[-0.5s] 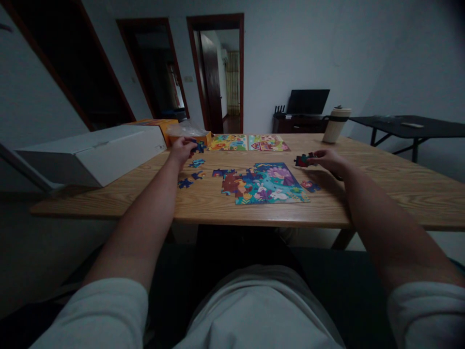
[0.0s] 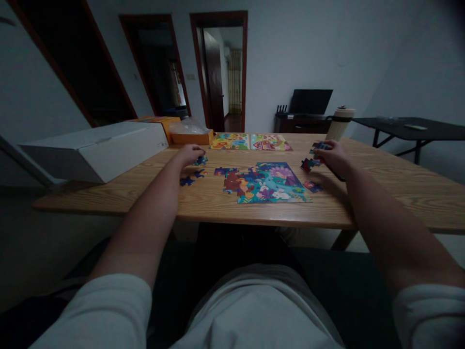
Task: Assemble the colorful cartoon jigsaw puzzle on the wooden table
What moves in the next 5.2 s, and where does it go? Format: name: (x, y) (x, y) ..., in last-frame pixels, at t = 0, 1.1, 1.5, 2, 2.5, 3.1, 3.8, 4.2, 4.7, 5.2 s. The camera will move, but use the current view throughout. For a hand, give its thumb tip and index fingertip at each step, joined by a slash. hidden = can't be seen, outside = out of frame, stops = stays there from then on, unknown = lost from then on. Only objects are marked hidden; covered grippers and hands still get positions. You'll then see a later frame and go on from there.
teal patterned puzzle piece: (319, 147) (242, 167) (242, 166) (243, 171) (244, 172) (244, 171) (247, 169) (241, 166) (238, 163) (226, 170)
left hand: (203, 156)/(204, 155) (236, 170)/(241, 168) (235, 170)/(239, 167) (236, 171)/(239, 169) (240, 172)/(240, 170) (239, 173)/(241, 171) (226, 163)/(230, 158) (230, 160)/(232, 157) (234, 163)/(233, 162) (226, 166)/(232, 161)
right hand: (314, 152)/(318, 145) (245, 168)/(240, 164) (246, 167)/(239, 164) (248, 165)/(246, 165) (251, 171)/(247, 170) (247, 172)/(247, 171) (246, 172)/(246, 170) (247, 168)/(245, 165) (242, 161)/(242, 158) (241, 159)/(242, 160)

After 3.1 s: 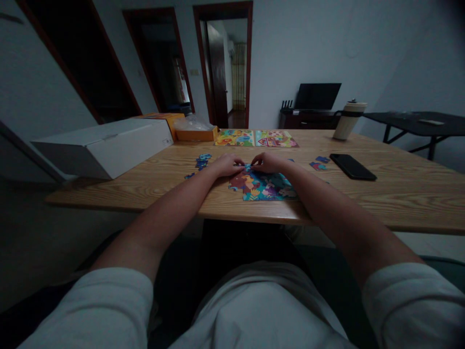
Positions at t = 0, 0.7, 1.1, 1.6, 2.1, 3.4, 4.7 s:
teal patterned puzzle piece: (248, 168) (252, 166) (246, 163) (243, 160) (231, 166) (204, 160) hidden
left hand: (244, 169)/(245, 168) (230, 159)/(234, 154) (235, 157)/(237, 154) (239, 159)/(238, 158) (231, 162)/(237, 157) (204, 155)/(206, 153) (211, 170)/(209, 166)
right hand: (252, 169)/(252, 167) (251, 169)/(251, 166) (252, 164)/(249, 161) (247, 158)/(247, 155) (246, 156)/(247, 156) (252, 167)/(251, 166) (254, 168)/(252, 167)

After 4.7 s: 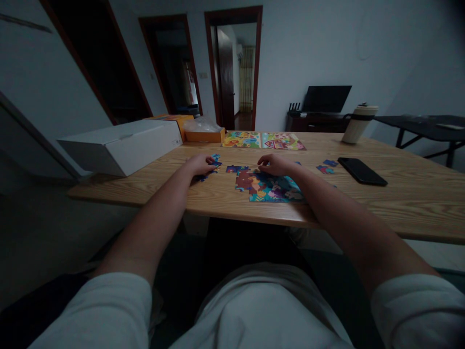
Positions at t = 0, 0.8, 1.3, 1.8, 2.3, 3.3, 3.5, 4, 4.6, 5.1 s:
dark blue puzzle piece: (215, 164) (225, 155) (243, 160) (243, 162) (245, 164) (251, 158) (257, 156) (263, 161) (261, 157) (214, 154)
left hand: (217, 170)/(216, 166) (222, 160)/(224, 150) (241, 161)/(244, 155) (240, 164)/(243, 160) (244, 167)/(246, 166) (251, 158)/(253, 153) (258, 155)/(259, 151) (263, 165)/(264, 162) (262, 162)/(264, 155) (217, 153)/(220, 152)
right hand: (260, 169)/(258, 168) (259, 169)/(258, 167) (257, 170)/(256, 168) (256, 170)/(255, 169) (256, 170)/(255, 169) (270, 151)/(267, 150) (273, 149)/(270, 148) (278, 153)/(275, 152) (278, 150)/(276, 150) (331, 157)/(334, 157)

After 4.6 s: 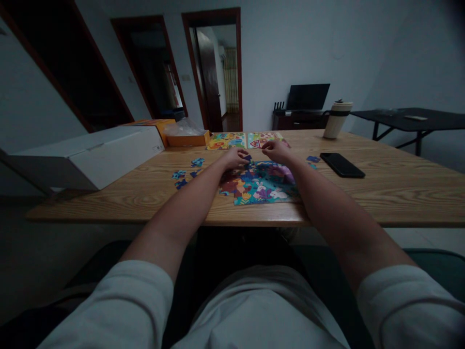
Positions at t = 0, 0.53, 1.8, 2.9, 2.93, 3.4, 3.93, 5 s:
dark blue puzzle piece: (247, 159) (198, 159) (199, 163) (194, 152) (194, 151) (209, 154) (216, 157) (216, 161)
left hand: (249, 164)/(249, 156) (201, 158)/(205, 157) (204, 169)/(201, 165) (193, 158)/(190, 141) (195, 157)/(192, 141) (207, 154)/(206, 148) (213, 160)/(213, 152) (215, 162)/(216, 157)
right hand: (263, 151)/(261, 151) (314, 154)/(317, 153) (290, 161)/(296, 155) (292, 163)/(294, 157) (292, 163)/(294, 157) (292, 163)/(294, 158) stops

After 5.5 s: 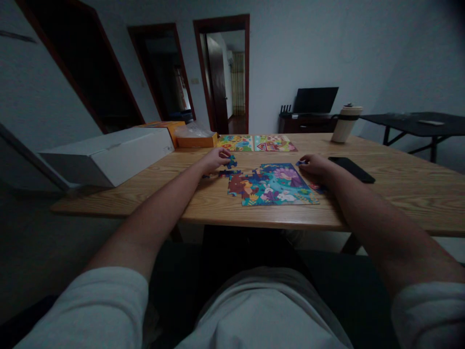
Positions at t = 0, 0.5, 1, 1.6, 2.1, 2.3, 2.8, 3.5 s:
dark blue puzzle piece: (231, 161) (252, 157) (256, 161) (257, 164) stops
left hand: (230, 163)/(231, 157) (251, 157)/(255, 147) (255, 163)/(256, 155) (256, 165)/(259, 163) (259, 168)/(258, 166) (260, 168)/(258, 165) (257, 170)/(258, 164) (256, 168)/(259, 169)

